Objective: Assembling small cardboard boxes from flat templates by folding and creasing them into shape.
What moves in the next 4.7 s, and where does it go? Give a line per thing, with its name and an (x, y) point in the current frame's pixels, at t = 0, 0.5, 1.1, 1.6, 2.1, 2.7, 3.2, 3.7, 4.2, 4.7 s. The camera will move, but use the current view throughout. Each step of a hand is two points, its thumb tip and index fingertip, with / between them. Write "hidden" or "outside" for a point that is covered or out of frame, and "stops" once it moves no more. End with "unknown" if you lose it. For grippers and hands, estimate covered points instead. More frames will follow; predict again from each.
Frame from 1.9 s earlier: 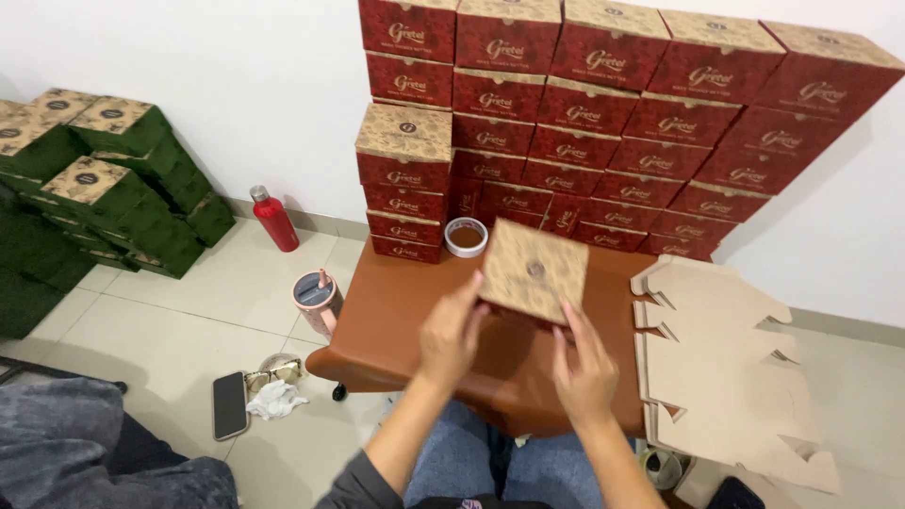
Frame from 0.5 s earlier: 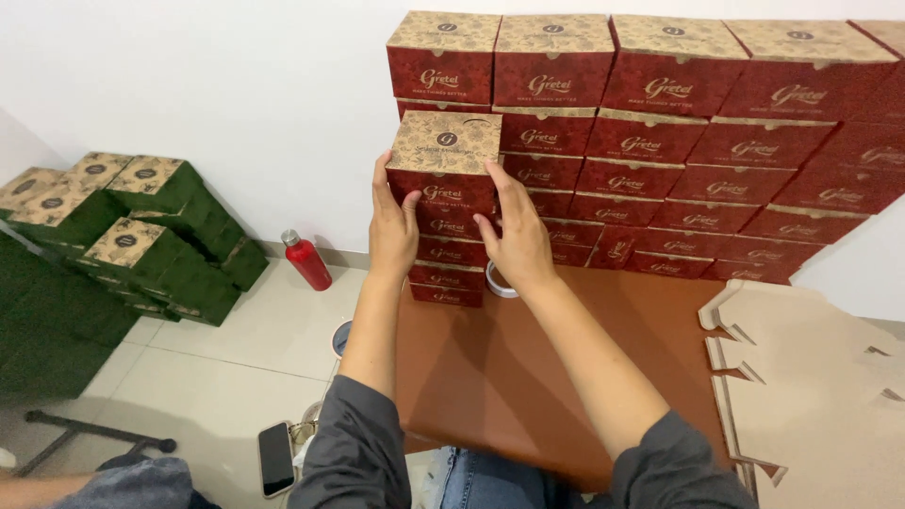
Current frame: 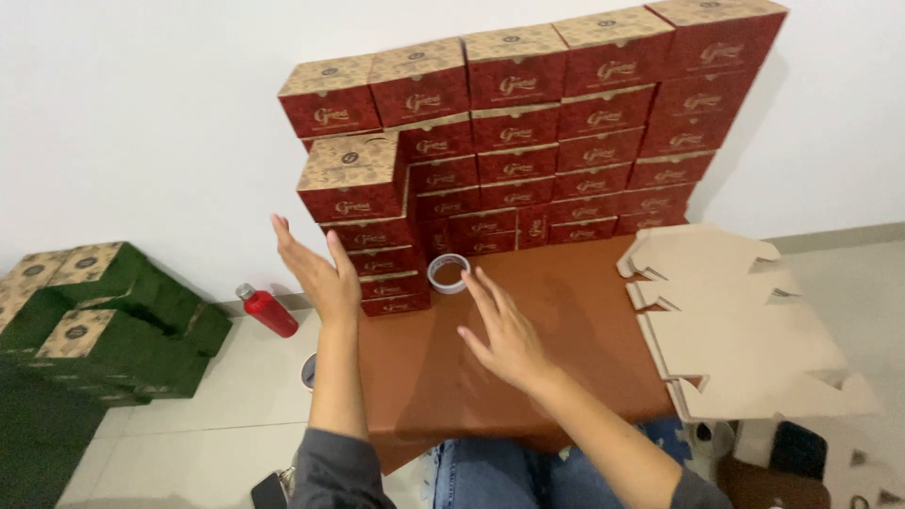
foldable red and tan cardboard box template: (735, 325) (735, 325) (735, 325) (730, 316) (732, 316) (681, 317) (557, 346) (542, 337) (542, 338) (539, 346)
left hand: (332, 233)/(273, 215) (547, 385)/(539, 354) (546, 387)/(541, 355) (547, 388)/(542, 356) (550, 388)/(544, 356) (544, 405)/(513, 360) (490, 425)/(492, 428) (499, 393)/(496, 381) (494, 400)/(502, 386) (491, 436)/(499, 399)
right hand: (461, 332)/(463, 273) (559, 396)/(558, 361) (650, 412)/(652, 369) (720, 425)/(711, 398) (735, 403)/(730, 404) (658, 385)/(652, 371) (566, 439)/(549, 414) (579, 397)/(568, 374) (495, 455)/(497, 400) (624, 421)/(598, 399)

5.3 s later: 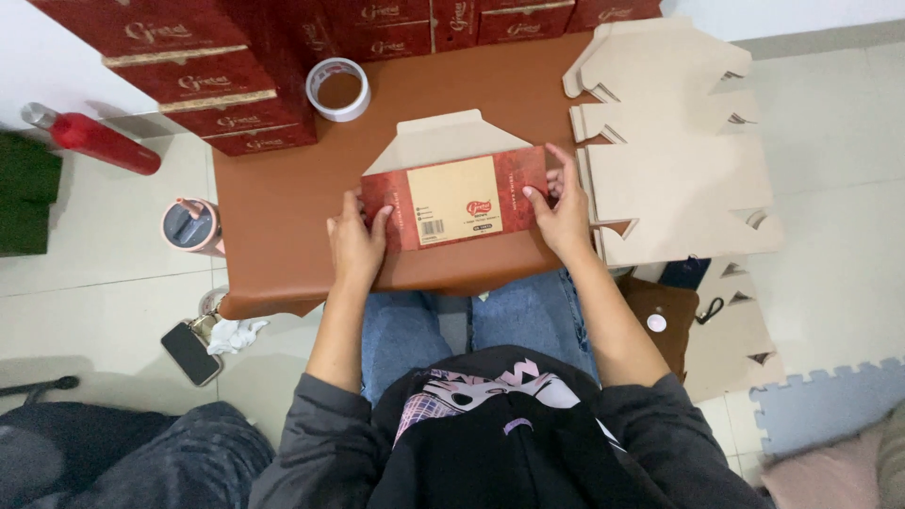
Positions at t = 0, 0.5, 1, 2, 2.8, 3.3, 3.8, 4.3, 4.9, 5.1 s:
foldable red and tan cardboard box template: (455, 191) (455, 189) (451, 195) (450, 206) (453, 205) (448, 206) (441, 208) (443, 206) (453, 212) (452, 215)
left hand: (389, 210)/(366, 193) (393, 213)/(370, 184) (396, 210)/(363, 143) (388, 211)/(372, 210) (390, 210)/(368, 181) (389, 217)/(372, 189) (388, 218)/(373, 191) (410, 221)/(376, 170) (412, 192)/(408, 143) (413, 194)/(414, 158)
right hand: (527, 190)/(549, 145) (407, 247)/(424, 194) (507, 184)/(526, 136) (510, 184)/(517, 171) (408, 234)/(422, 190) (503, 212)/(528, 174) (444, 185)/(460, 149) (448, 231)/(460, 187) (484, 183)/(479, 132) (481, 184)/(474, 149)

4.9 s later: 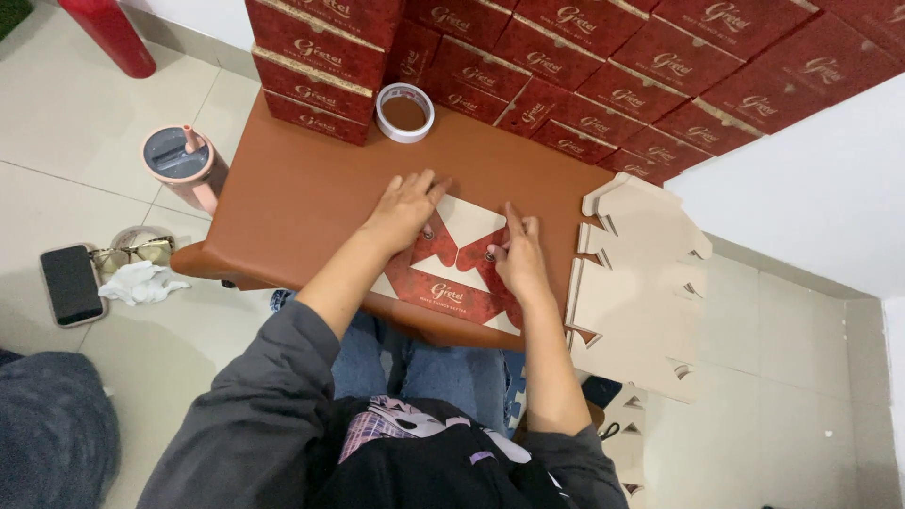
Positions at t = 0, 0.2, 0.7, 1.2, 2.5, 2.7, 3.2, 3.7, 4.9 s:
foldable red and tan cardboard box template: (455, 263) (454, 265) (453, 265) (450, 268) (416, 222) (425, 215) (438, 216) (451, 224) (449, 218)
left hand: (426, 229)/(445, 186) (426, 231)/(442, 201) (433, 230)/(438, 216) (436, 206)/(439, 194) (281, 243)/(276, 230) (283, 247)/(281, 226) (328, 237)/(288, 214) (387, 245)/(381, 197) (404, 229)/(390, 187)
right hand: (493, 250)/(507, 207) (492, 250)/(498, 218) (456, 251)/(445, 210) (544, 239)/(551, 209) (479, 265)/(473, 238) (376, 264)/(373, 223) (372, 258)/(389, 196) (386, 208)/(367, 190) (419, 250)/(433, 212)

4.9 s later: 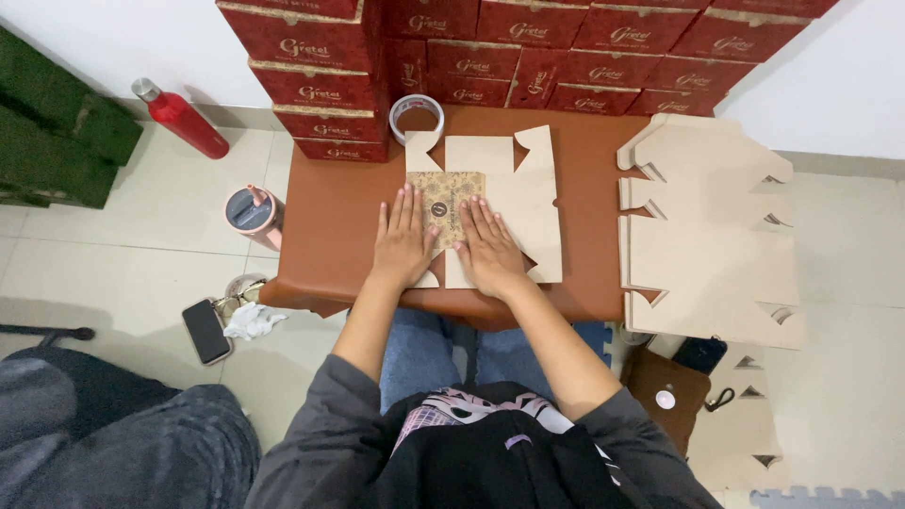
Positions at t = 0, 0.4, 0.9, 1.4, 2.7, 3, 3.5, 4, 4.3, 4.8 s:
foldable red and tan cardboard box template: (478, 209) (507, 235) (496, 234) (499, 238) (498, 244) (518, 233) (498, 233) (487, 231) stops
left hand: (438, 229)/(419, 194) (484, 292)/(450, 234) (412, 272)/(390, 287) (504, 316)/(515, 287) (512, 305)/(513, 308) (488, 275)/(494, 275) (485, 325)/(490, 329) (469, 335)/(466, 333) (472, 305)/(468, 305) (469, 306)/(468, 306)
right hand: (455, 246)/(462, 207) (496, 285)/(500, 241) (611, 303)/(579, 278) (603, 295)/(585, 285) (612, 233)/(583, 213) (624, 289)/(615, 285) (558, 312)/(539, 297) (516, 286)/(514, 288) (502, 276)/(505, 276) (503, 278)/(505, 279)

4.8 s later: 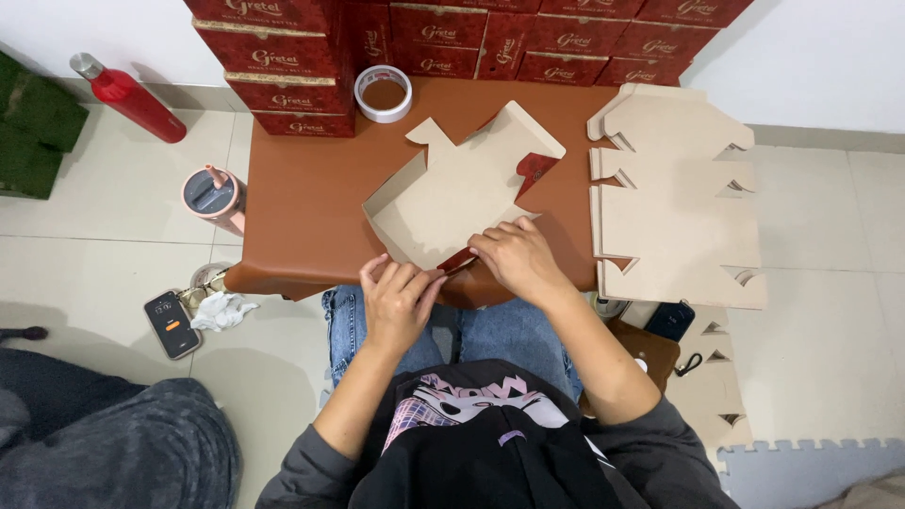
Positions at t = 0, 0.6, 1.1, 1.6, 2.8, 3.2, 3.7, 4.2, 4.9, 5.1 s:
foldable red and tan cardboard box template: (457, 195) (474, 195) (475, 199) (464, 194) (463, 198) (463, 202) (479, 210) stops
left hand: (439, 277)/(438, 277) (448, 267)/(453, 256) (442, 259)/(442, 249) (440, 258)/(441, 253) (453, 262)/(458, 241) (485, 292)/(482, 247) (422, 279)/(454, 251) (434, 248)/(435, 245) (466, 255)/(463, 250) (463, 256)/(465, 248)
right hand: (473, 248)/(475, 250) (465, 257)/(466, 260) (524, 247)/(514, 243) (485, 241)/(480, 241) (475, 250)/(472, 254) (523, 230)/(510, 234) (466, 280)/(465, 258) (476, 269)/(470, 258) (474, 268)/(474, 273) (468, 270)/(467, 264)

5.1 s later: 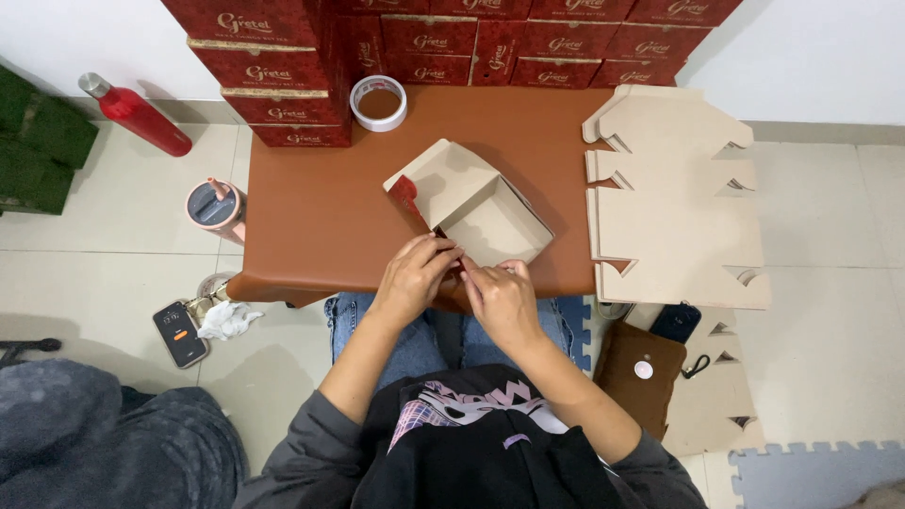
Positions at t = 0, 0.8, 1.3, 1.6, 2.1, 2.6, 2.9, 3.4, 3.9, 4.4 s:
foldable red and tan cardboard box template: (471, 212) (480, 206) (478, 195) (485, 201) (490, 225) (488, 230) stops
left hand: (458, 261)/(460, 254) (416, 130)/(396, 159) (436, 130)/(423, 133) (430, 192)/(423, 150) (445, 226)/(438, 185) (439, 244)/(439, 208) (444, 251)/(438, 219) (444, 251)/(438, 214) (445, 252)/(440, 208) (436, 248)/(441, 215)
right hand: (463, 275)/(462, 270) (529, 113)/(528, 129) (500, 120)/(514, 117) (543, 185)/(547, 142) (541, 215)/(543, 173) (534, 235)/(531, 199) (531, 239)/(532, 205) (531, 241)/(532, 205) (533, 243)/(531, 205) (529, 248)/(524, 206)

